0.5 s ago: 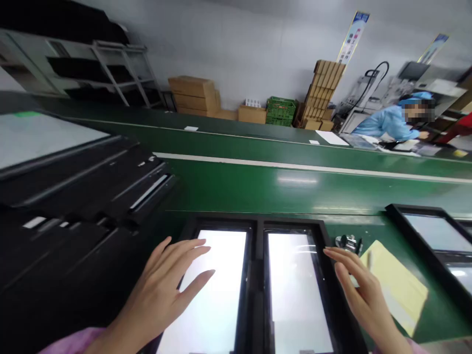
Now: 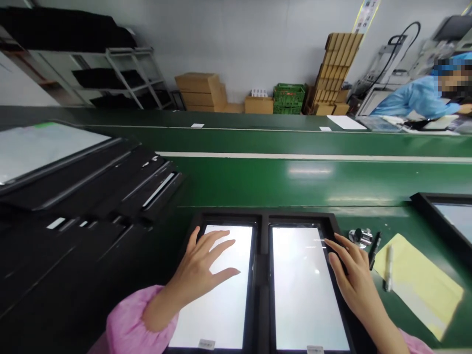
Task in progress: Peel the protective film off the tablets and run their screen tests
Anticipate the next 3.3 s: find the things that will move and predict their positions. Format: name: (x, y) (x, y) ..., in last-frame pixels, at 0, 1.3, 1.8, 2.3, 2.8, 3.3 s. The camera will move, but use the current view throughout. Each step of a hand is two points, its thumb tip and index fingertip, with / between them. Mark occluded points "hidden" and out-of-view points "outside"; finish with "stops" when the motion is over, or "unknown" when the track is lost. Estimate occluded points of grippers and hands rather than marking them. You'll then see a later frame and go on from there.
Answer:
black tray holding two tablets: (261, 285) hidden outside hidden hidden hidden
clear protective film: (218, 285) hidden outside hidden hidden hidden

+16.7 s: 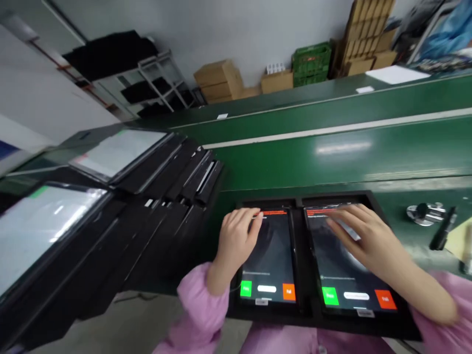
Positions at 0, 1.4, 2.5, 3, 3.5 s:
left hand: (259, 217)/(261, 217) (248, 223)/(253, 224) (238, 223)/(244, 221) (278, 229)/(274, 216) (279, 231)/(276, 221)
right hand: (324, 221)/(319, 221) (317, 225)/(317, 229) (348, 209)/(340, 202) (373, 229)/(359, 222) (372, 231)/(354, 223)

